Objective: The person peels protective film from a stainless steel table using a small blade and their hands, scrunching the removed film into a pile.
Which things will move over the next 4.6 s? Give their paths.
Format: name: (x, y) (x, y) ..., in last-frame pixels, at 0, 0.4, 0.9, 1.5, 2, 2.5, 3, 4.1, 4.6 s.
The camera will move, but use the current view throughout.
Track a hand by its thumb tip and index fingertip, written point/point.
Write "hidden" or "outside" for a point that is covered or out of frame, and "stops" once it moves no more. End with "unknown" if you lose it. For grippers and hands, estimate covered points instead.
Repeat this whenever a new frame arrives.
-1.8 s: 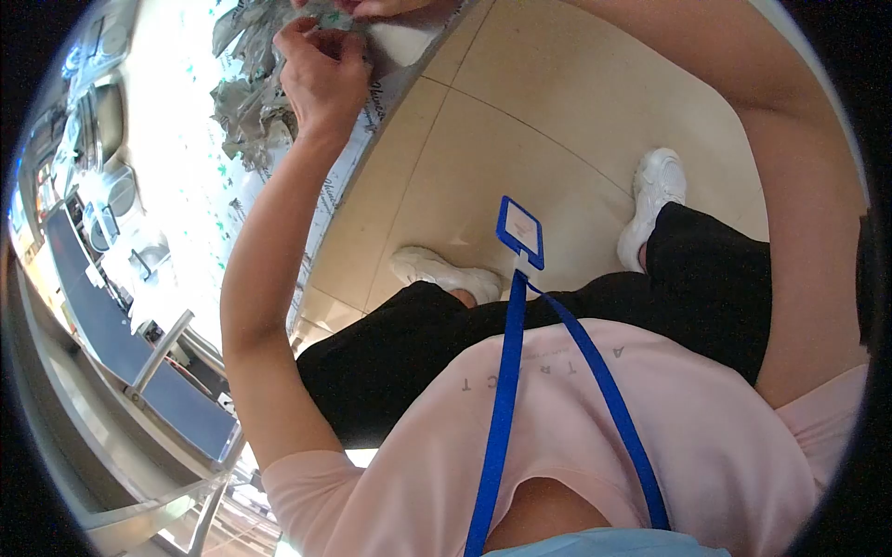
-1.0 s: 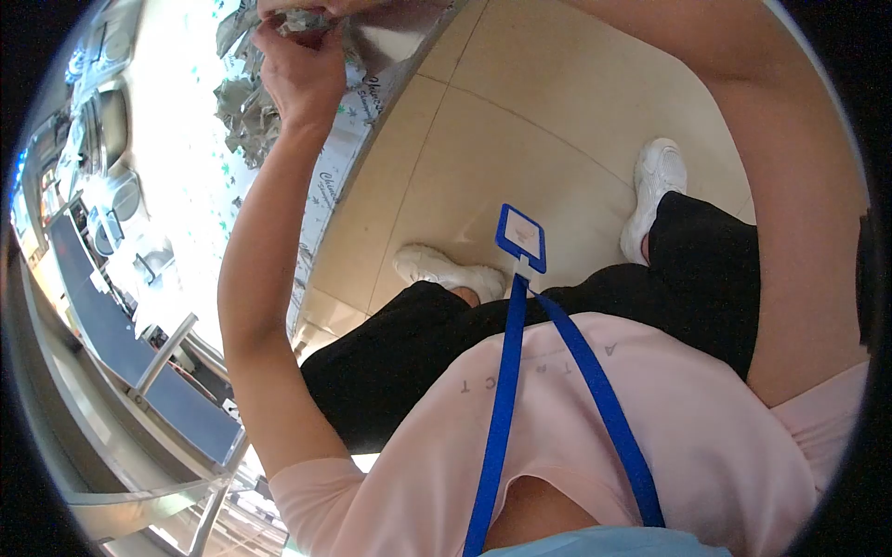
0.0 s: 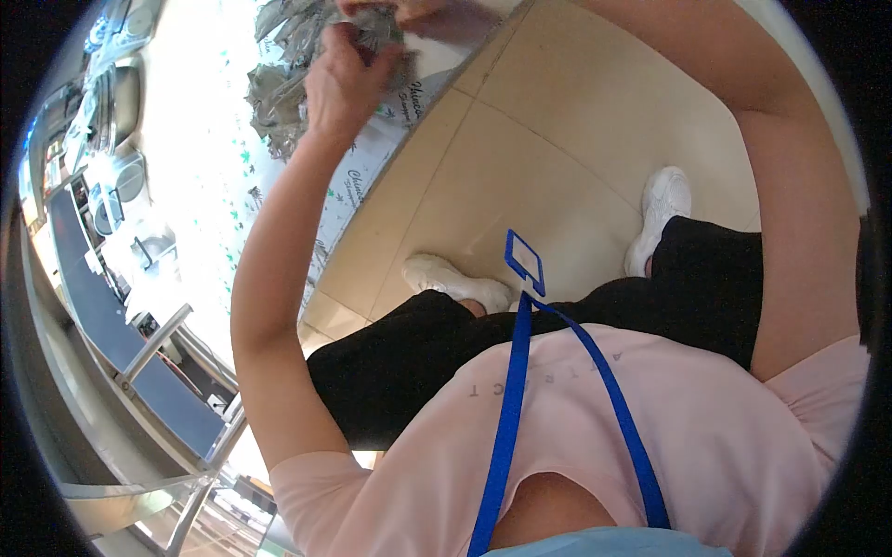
crumpled protective film: (295, 67) (298, 64) (296, 72) (326, 47) (326, 24) (322, 24) (310, 28) (332, 7) outside
left hand: (394, 49)/(350, 31) (389, 48)/(354, 29) (388, 52)/(341, 26) (321, 19)/(299, 2) (330, 14)/outside outside (280, 1)/outside outside outside
right hand: (395, 2)/outside (378, 14)/(365, 10) (367, 16)/(356, 15) (369, 13)/(364, 2) outside outside outside outside outside

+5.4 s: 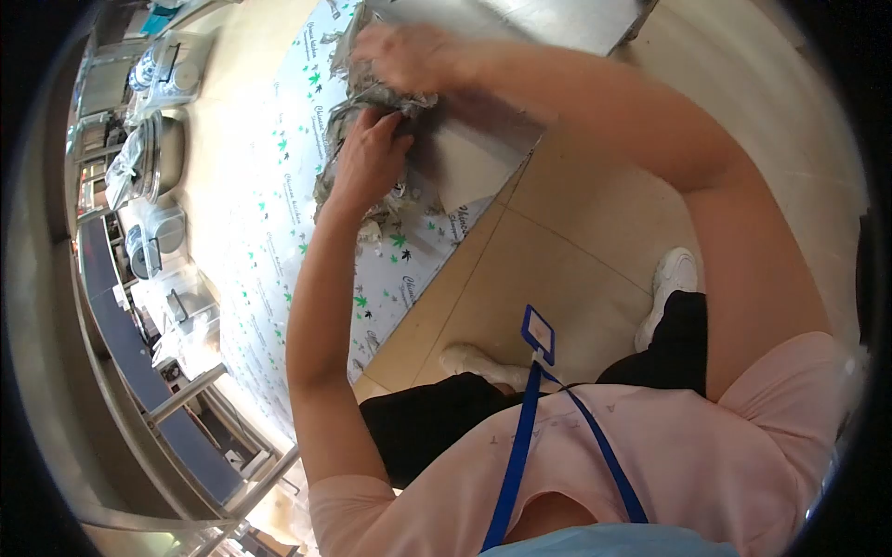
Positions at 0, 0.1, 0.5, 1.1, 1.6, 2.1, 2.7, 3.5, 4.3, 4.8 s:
crumpled protective film: (374, 109) (383, 114) (382, 125) (390, 104) (368, 145) (376, 150) (380, 152) (365, 163) (347, 178) (383, 179)
small blade: hidden hidden hidden hidden (394, 49) (411, 62) (431, 78) hidden hidden hidden
left hand: (400, 132)/(396, 115) (380, 136)/(381, 114) (363, 89)/(365, 73) (389, 10)/(342, 13) (346, 46)/(330, 40) (348, 87)/(332, 80) (351, 124)/(334, 114) (329, 192)/(314, 181) (307, 195)/(300, 186) (391, 84)/(346, 84)
right hand: (369, 64)/(363, 53) (416, 21)/(410, 9) (368, 43)/(360, 41) (408, 65)/(429, 45) (392, 87)/(396, 94) (406, 104)/(403, 94) (399, 123)/(403, 122) (391, 193)/(397, 185) (383, 128)/(397, 119) (396, 132)/(398, 125)

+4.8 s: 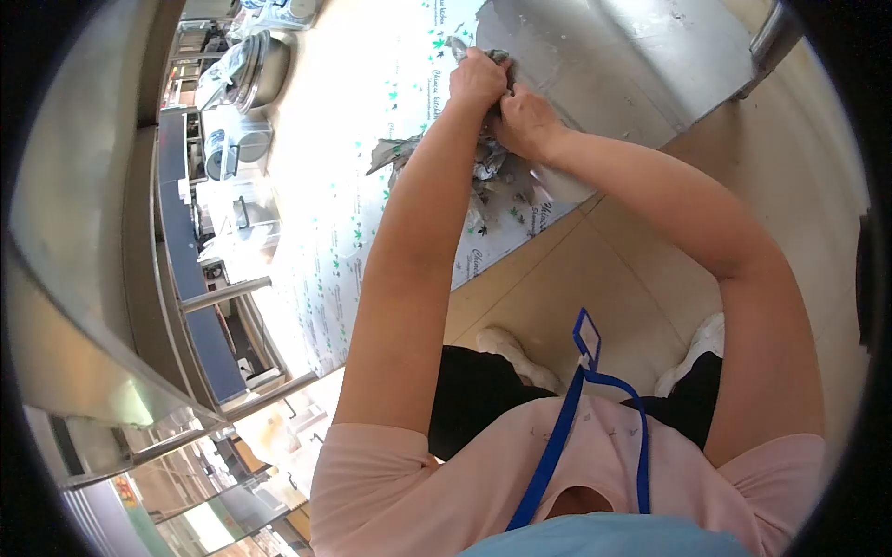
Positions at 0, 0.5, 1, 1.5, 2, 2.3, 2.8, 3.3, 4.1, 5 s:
crumpled protective film: (481, 150) (469, 161) (449, 157) (475, 117) (472, 118) (462, 128) (436, 195) (398, 191) (394, 185) (334, 229)
left hand: (508, 67)/(467, 54) (460, 85)/(447, 70) (445, 79)/(421, 74) (476, 42)/(446, 35) (454, 50)/(439, 37) (483, 88)/(444, 65) (456, 126)/(439, 89) (433, 125)/(421, 95) (356, 136)/(353, 119) (459, 131)/(474, 122)
right hand: (504, 112)/(507, 106) (467, 112)/(476, 115) (439, 147)/(445, 144) (455, 165)/(454, 158) (458, 168)/(459, 160) (454, 180)/(454, 170) (493, 175)/(495, 157) (436, 190)/(437, 184) (492, 163)/(517, 153) (500, 199)/(535, 193)

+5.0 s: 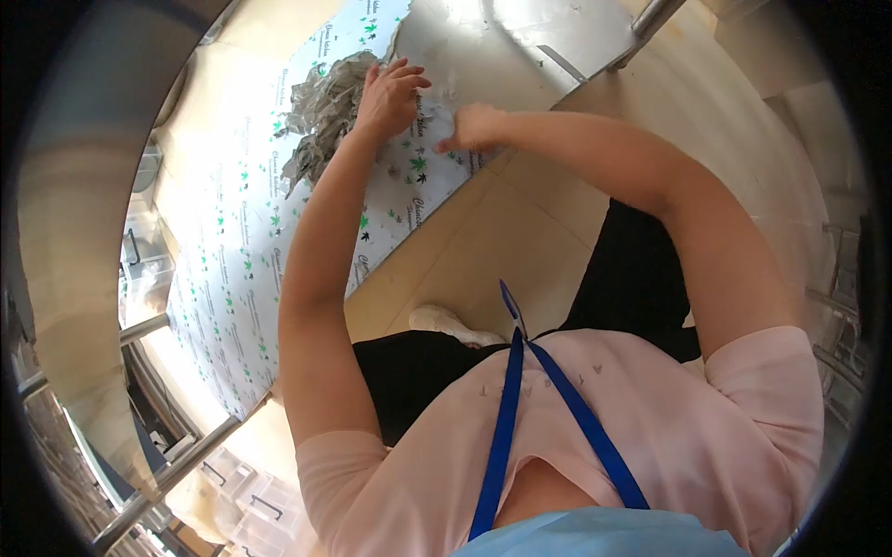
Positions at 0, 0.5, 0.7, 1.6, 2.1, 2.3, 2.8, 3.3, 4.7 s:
crumpled protective film: (328, 114) (328, 114) (328, 114) (328, 114) (333, 125) (332, 121) (337, 124) (328, 120) (306, 124)
left hand: (409, 86)/(422, 80) (455, 116)/(431, 104) (427, 116)/(416, 106) (452, 141)/(429, 123) (447, 121)/(416, 105) (438, 117)/(409, 105) (405, 126)/(382, 112) (420, 111)/(398, 106) (359, 119)/(336, 106)
right hand: (444, 147)/(474, 141) (438, 141)/(446, 140) (414, 148)/(426, 148) (440, 110)/(447, 108) (423, 109)/(437, 113) (420, 106)/(439, 104) (404, 110)/(412, 108) (396, 100)/(413, 102) (384, 149)/(404, 151)

